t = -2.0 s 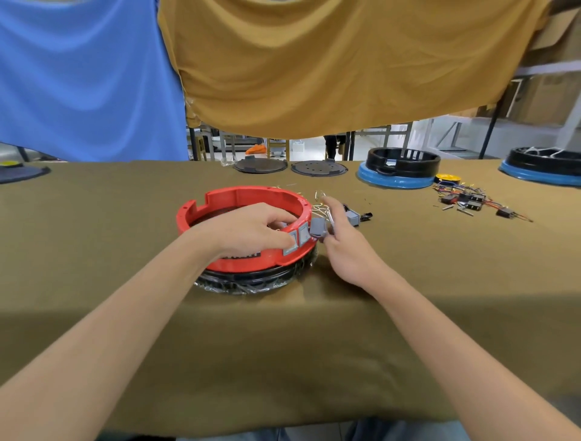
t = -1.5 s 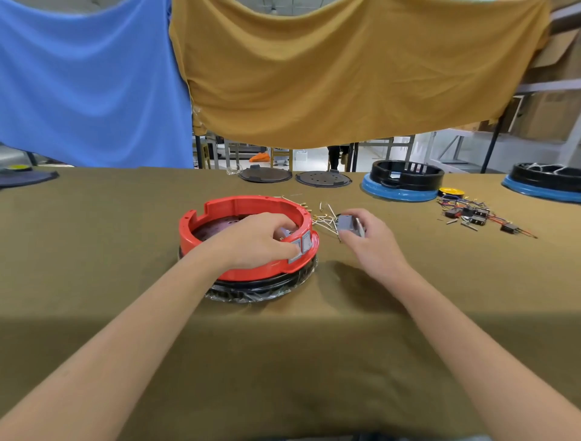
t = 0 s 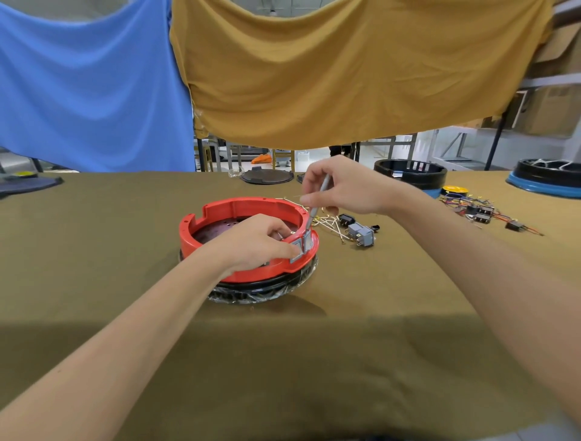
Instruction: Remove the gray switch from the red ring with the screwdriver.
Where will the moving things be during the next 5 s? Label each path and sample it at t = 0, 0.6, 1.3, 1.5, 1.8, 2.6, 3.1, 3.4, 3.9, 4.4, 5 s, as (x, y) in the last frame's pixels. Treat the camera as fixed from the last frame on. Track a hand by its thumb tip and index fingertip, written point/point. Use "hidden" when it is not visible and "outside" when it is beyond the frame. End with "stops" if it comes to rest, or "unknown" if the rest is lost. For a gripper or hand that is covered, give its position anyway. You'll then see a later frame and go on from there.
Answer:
thin silver screwdriver: (317, 202) (307, 212) (303, 217) (301, 216) (297, 215) (311, 208) (307, 209) (305, 213) (299, 214) (312, 207) (314, 201)
right hand: (303, 202)/(309, 199) (293, 210)/(296, 199) (288, 218)/(289, 207) (286, 218)/(287, 204) (284, 216)/(285, 205) (301, 212)/(301, 208) (299, 213)/(296, 210) (297, 216)/(296, 215) (291, 216)/(289, 215) (302, 210)/(303, 204) (308, 207)/(305, 204)

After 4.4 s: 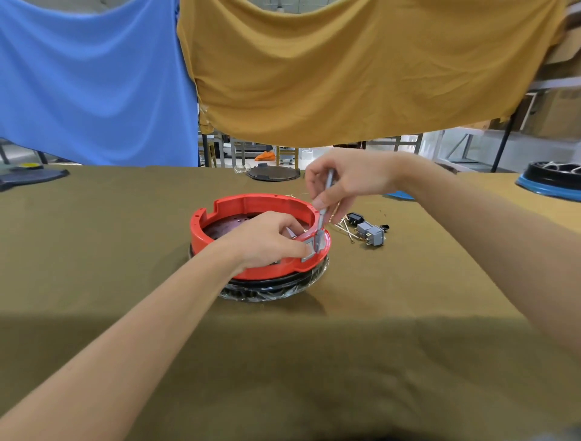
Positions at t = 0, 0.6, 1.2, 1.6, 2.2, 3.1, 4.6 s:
thin silver screwdriver: (324, 205) (327, 199) (320, 199) (328, 205) (333, 201) (325, 207) (337, 201)
right hand: (314, 207)/(315, 201) (320, 204)/(317, 201) (307, 202)/(303, 193) (314, 209)/(321, 203) (322, 202)/(331, 193) (314, 209)/(322, 197) (331, 202)/(345, 192)

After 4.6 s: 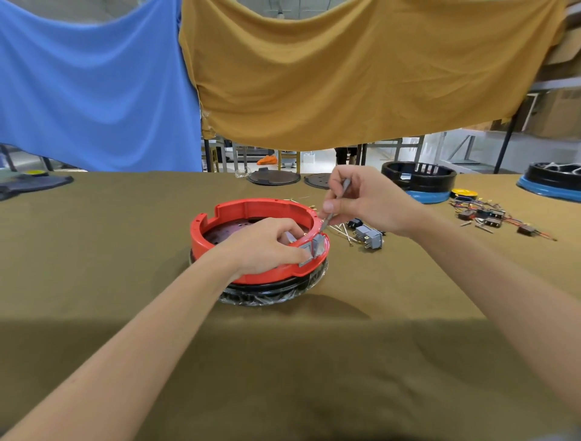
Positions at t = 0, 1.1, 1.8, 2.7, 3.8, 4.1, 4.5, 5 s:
thin silver screwdriver: (333, 206) (327, 208) (323, 215) (331, 248) (313, 250) (326, 252) (330, 262) (323, 269)
left hand: (312, 252)/(310, 244) (312, 253)/(309, 244) (311, 250)/(310, 239) (285, 264)/(293, 253) (284, 263)/(306, 255) (285, 262)/(304, 246) (282, 260)/(298, 245) (282, 260)/(295, 245)
right hand: (328, 206)/(341, 196) (319, 212)/(329, 202) (308, 208)/(318, 212) (329, 249)/(335, 254) (307, 247)/(317, 250) (331, 250)/(315, 232) (339, 261)/(338, 261) (331, 270)/(328, 268)

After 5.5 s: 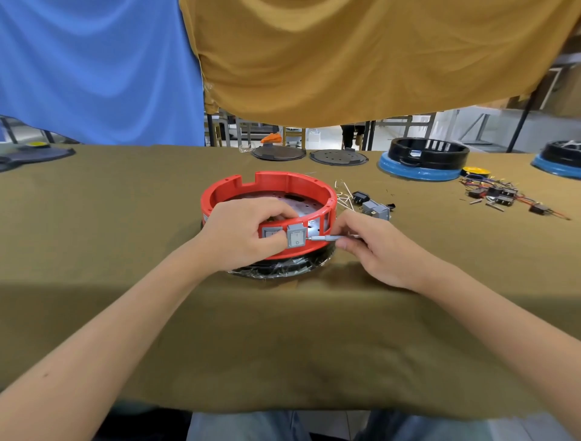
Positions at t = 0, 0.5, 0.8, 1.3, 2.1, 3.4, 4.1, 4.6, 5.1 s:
red plastic ring housing: (269, 216) (268, 216) (269, 217) (268, 215) (262, 214) (249, 216) stops
thin silver screwdriver: (330, 238) (328, 240) (318, 237) (330, 231) (334, 238) (317, 225) (315, 224) (323, 224) (330, 224)
left hand: (288, 231)/(303, 219) (289, 231)/(302, 217) (289, 230)/(302, 218) (289, 232)/(302, 221) (313, 227)/(300, 224) (314, 223)/(298, 223) (310, 223)/(300, 225) (307, 225)/(291, 226) (307, 224)/(301, 225)
right hand: (337, 240)/(336, 239) (329, 240)/(326, 231) (320, 231)/(302, 211) (330, 231)/(321, 207) (339, 240)/(333, 239) (316, 234)/(319, 228) (312, 232)/(316, 226) (314, 230)/(312, 227) (336, 227)/(317, 204)

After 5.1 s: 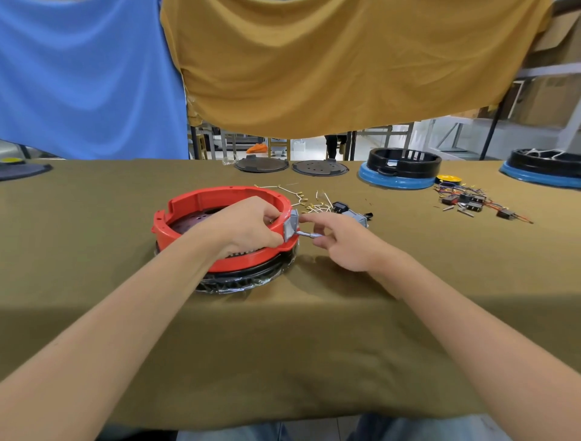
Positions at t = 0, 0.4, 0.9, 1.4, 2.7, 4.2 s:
red plastic ring housing: (225, 230) (225, 231) (244, 233) (240, 233) (225, 229) (224, 234)
thin silver screwdriver: (310, 235) (311, 224) (312, 211) (320, 226) (316, 214) (306, 221)
gray rocker switch: (294, 219) (294, 219) (294, 219) (306, 226) hidden hidden
left hand: (286, 237)/(280, 237) (287, 238)/(283, 237) (289, 255)/(299, 232) (302, 243)/(301, 224) (279, 235)/(278, 223) (291, 238)/(285, 224)
right hand: (315, 238)/(297, 216) (298, 236)/(293, 238) (316, 216)/(304, 216) (299, 233)/(299, 224) (316, 218)/(312, 211) (306, 220)/(305, 224)

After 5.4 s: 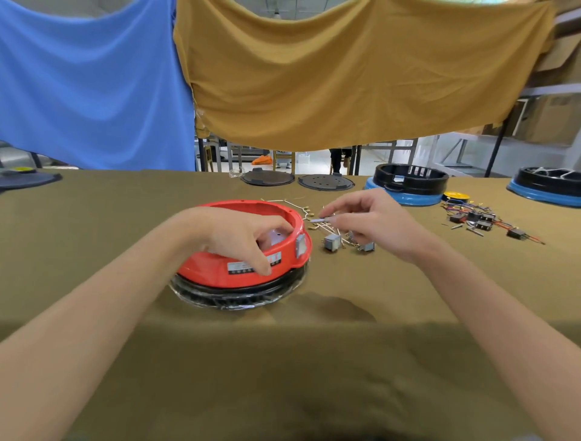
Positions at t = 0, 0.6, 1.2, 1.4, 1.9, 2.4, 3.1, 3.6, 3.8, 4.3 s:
thin silver screwdriver: (321, 220) (310, 232) (310, 221) (304, 221) (312, 222) (299, 223) (296, 230) (296, 227) (298, 224) (298, 232)
gray rocker switch: (300, 246) (300, 246) (300, 246) (300, 246) (300, 246) (300, 246) (300, 246) (285, 270) stops
left hand: (274, 270)/(296, 234) (291, 254)/(295, 246) (284, 261)/(285, 253) (278, 261)/(281, 253) (285, 262)/(283, 253) (289, 262)/(283, 257) (292, 263)/(286, 253) (291, 264)/(288, 254) (295, 262)/(288, 253) (297, 266)/(290, 259)
right hand: (330, 219)/(321, 219) (320, 223)/(313, 232) (303, 229)/(299, 233) (299, 228)/(295, 233) (300, 229)/(300, 229) (291, 242)/(292, 242) (287, 236)/(288, 238) (293, 232)/(292, 235) (289, 238)/(292, 239) (295, 238)/(293, 241)

